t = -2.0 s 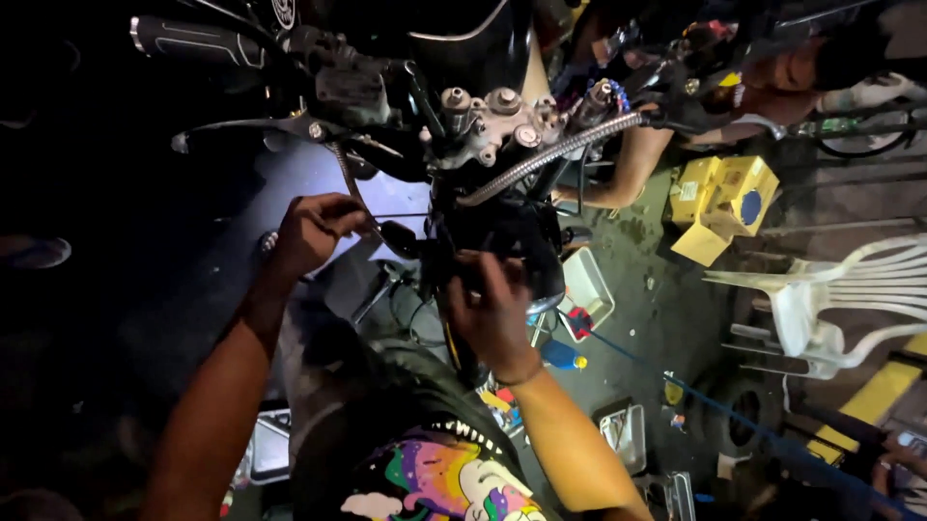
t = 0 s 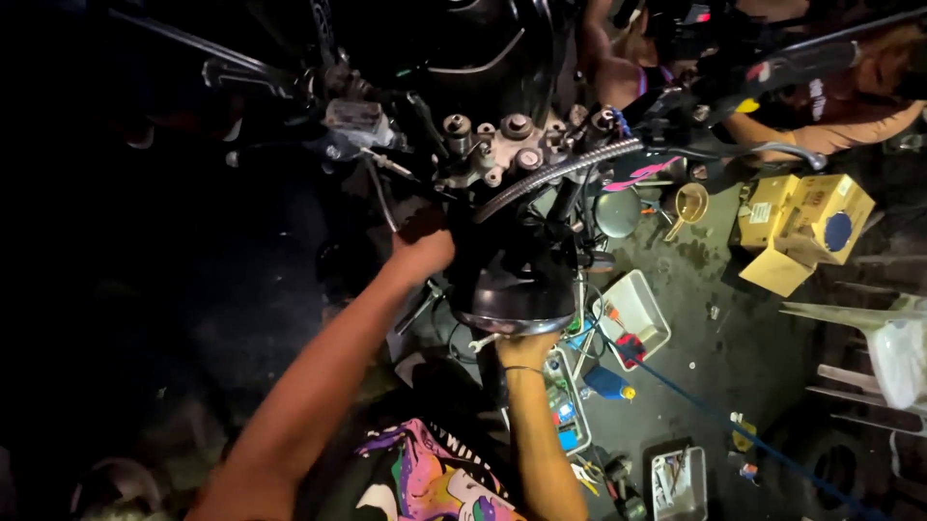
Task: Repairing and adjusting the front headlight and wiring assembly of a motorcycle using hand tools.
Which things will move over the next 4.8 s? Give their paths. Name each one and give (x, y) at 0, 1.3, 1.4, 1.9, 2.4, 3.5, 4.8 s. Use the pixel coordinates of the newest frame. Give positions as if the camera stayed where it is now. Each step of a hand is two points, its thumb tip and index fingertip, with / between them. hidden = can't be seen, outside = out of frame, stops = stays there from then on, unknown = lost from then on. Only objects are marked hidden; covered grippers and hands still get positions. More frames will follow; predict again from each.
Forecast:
silver combination wrench: (490, 340) hidden hidden hidden (509, 345) (495, 273) hidden
left hand: (422, 234)/(427, 221) (446, 234)/(436, 229) (442, 235)/(432, 237) (359, 269)/(359, 270) (343, 318)/(339, 317) (383, 213)/(387, 207) (389, 225)/(388, 212)
right hand: (547, 289)/(514, 278) (545, 295)/(499, 283) (548, 295)/(501, 281) (559, 302)/(503, 289) (570, 310)/(530, 313) (472, 255)/(465, 244) (449, 274)/(447, 254)

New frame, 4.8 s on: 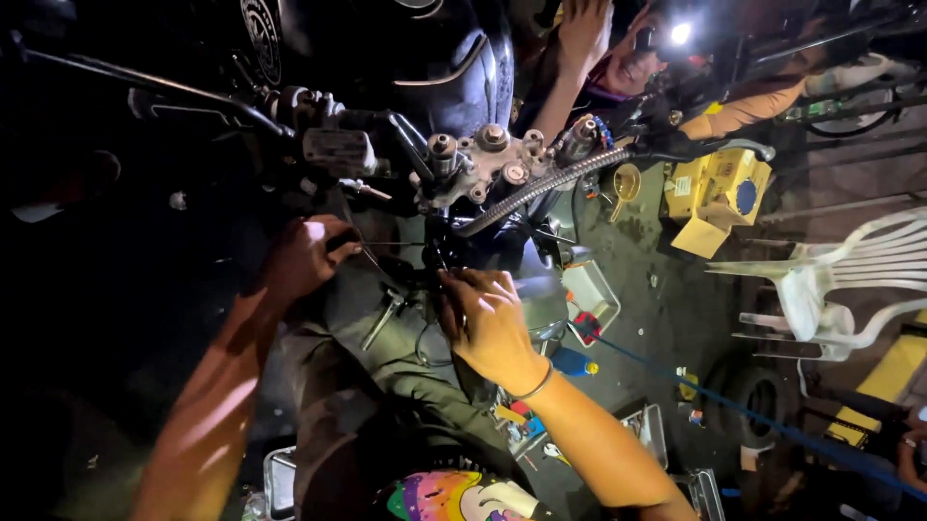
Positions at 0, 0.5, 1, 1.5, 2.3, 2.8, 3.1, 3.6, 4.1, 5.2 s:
thin metal hex key: (382, 243) (387, 242) (391, 241) (388, 241) (386, 248) (389, 244) (385, 250) (389, 246) (373, 243) (367, 277)
left hand: (362, 248)/(358, 235) (351, 265)/(363, 243) (355, 242)/(367, 240) (348, 244)/(361, 246) (359, 267)/(364, 250) (360, 259)/(368, 249) (350, 271)/(367, 256) (361, 266)/(369, 255) (348, 266)/(352, 255) (367, 268)/(373, 254)

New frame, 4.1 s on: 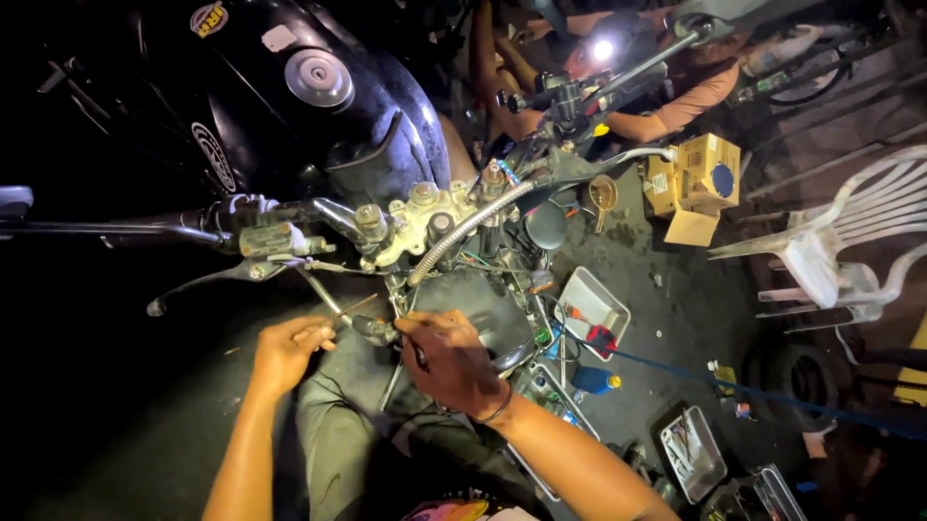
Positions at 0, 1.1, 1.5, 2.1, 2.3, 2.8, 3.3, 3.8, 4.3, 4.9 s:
thin metal hex key: (350, 308) (343, 341) (346, 344) hidden hidden hidden hidden hidden (413, 397) (364, 361)
silver combination wrench: (420, 355) (427, 352) (425, 352) (499, 379) (584, 407) (654, 407) (600, 389) (596, 440) (578, 442) (562, 403)
left hand: (330, 334)/(333, 323) (341, 333)/(344, 319) (344, 316)/(348, 308) (443, 406)/(470, 318) (471, 428)/(643, 276) (442, 319)/(510, 231) (485, 306)/(496, 220) (510, 398)/(483, 368) (414, 403)/(409, 407) (364, 334)/(359, 328)
right hand: (394, 336)/(398, 337) (406, 338)/(402, 328) (407, 338)/(401, 331) (469, 348)/(460, 364) (604, 366)/(573, 384) (658, 375)/(614, 341) (595, 367)/(555, 340) (593, 408)/(572, 394) (594, 402)/(560, 401) (555, 391)/(530, 388)

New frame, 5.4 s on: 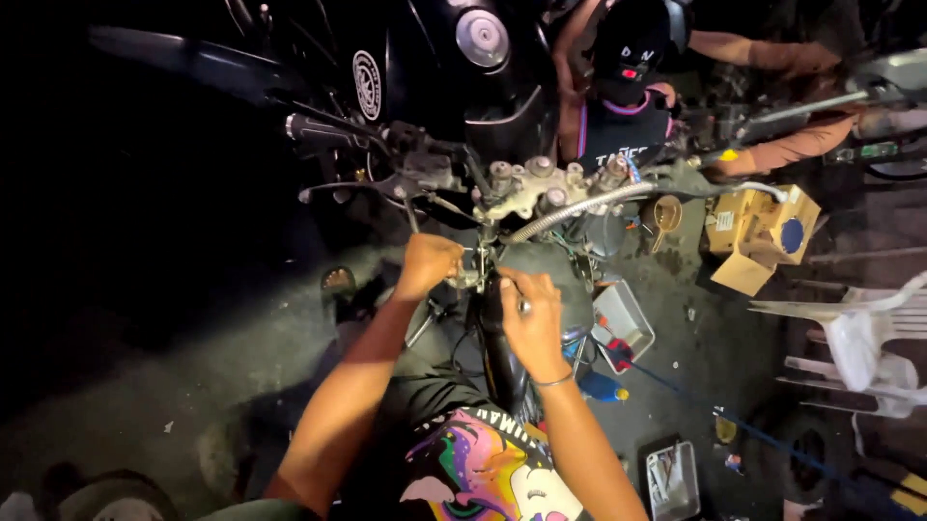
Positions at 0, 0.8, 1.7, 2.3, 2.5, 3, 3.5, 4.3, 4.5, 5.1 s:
silver combination wrench: (524, 305) (509, 304) (507, 305) (502, 304) (499, 306) (497, 303) (500, 305) (505, 296) stops
left hand: (458, 252)/(464, 251) (467, 248)/(466, 257) (466, 253)/(464, 259) (471, 252)/(469, 258) (475, 253)/(472, 259) (479, 248)/(476, 259) (471, 258)/(479, 258) (480, 279)/(465, 270) (478, 292)/(474, 268) (472, 289)/(468, 256)
right hand: (506, 283)/(497, 273) (492, 282)/(488, 268) (491, 281)/(488, 269) (489, 281)/(487, 269) (487, 283)/(484, 269) (485, 283)/(485, 266) (494, 284)/(491, 264) stops

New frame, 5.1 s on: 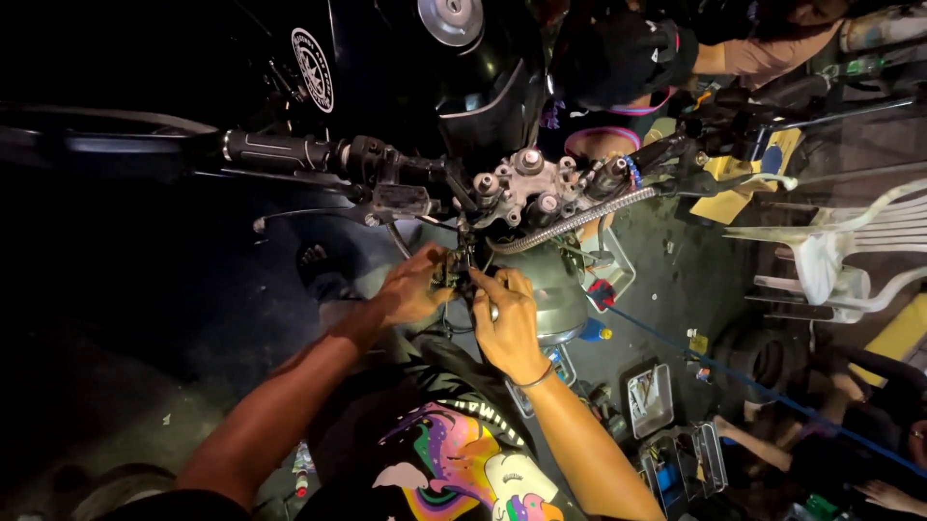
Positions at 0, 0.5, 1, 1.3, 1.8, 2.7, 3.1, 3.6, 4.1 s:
thin metal hex key: (450, 259) (449, 262) (456, 252) (409, 248) hidden hidden hidden hidden hidden
silver combination wrench: (494, 313) (494, 311) (512, 331) (629, 392) (622, 391) (629, 358) (592, 246) (566, 232) (616, 245)
left hand: (458, 291)/(450, 253) (453, 300)/(446, 253) (449, 258)/(455, 257) (409, 258)/(414, 251) (574, 402)/(578, 398) (546, 252)/(546, 260) (534, 238)/(530, 248) (538, 249)/(535, 257) (520, 254)/(514, 258)
right hand: (483, 293)/(472, 274) (483, 292)/(471, 274) (494, 306)/(489, 292) (657, 385)/(612, 384) (617, 389)/(603, 390) (622, 355)/(608, 365) (585, 245)/(579, 243) (554, 243)/(553, 247) (608, 249)/(595, 250)

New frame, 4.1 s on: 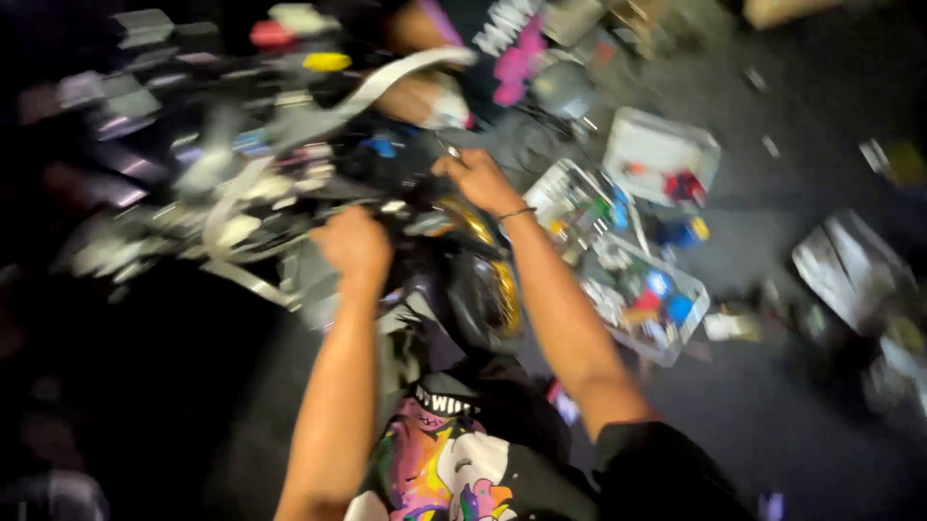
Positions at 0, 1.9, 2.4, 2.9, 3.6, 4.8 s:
silver combination wrench: (452, 152) (607, 324) hidden hidden hidden hidden
socket wrench with orange-collared handle: hidden hidden hidden hidden (550, 275) (411, 182)
right hand: (442, 162)/(434, 171) (606, 325)/(611, 321) (619, 343)/(620, 339) (615, 329)/(617, 331) (563, 288)/(557, 285) (431, 166)/(437, 162)

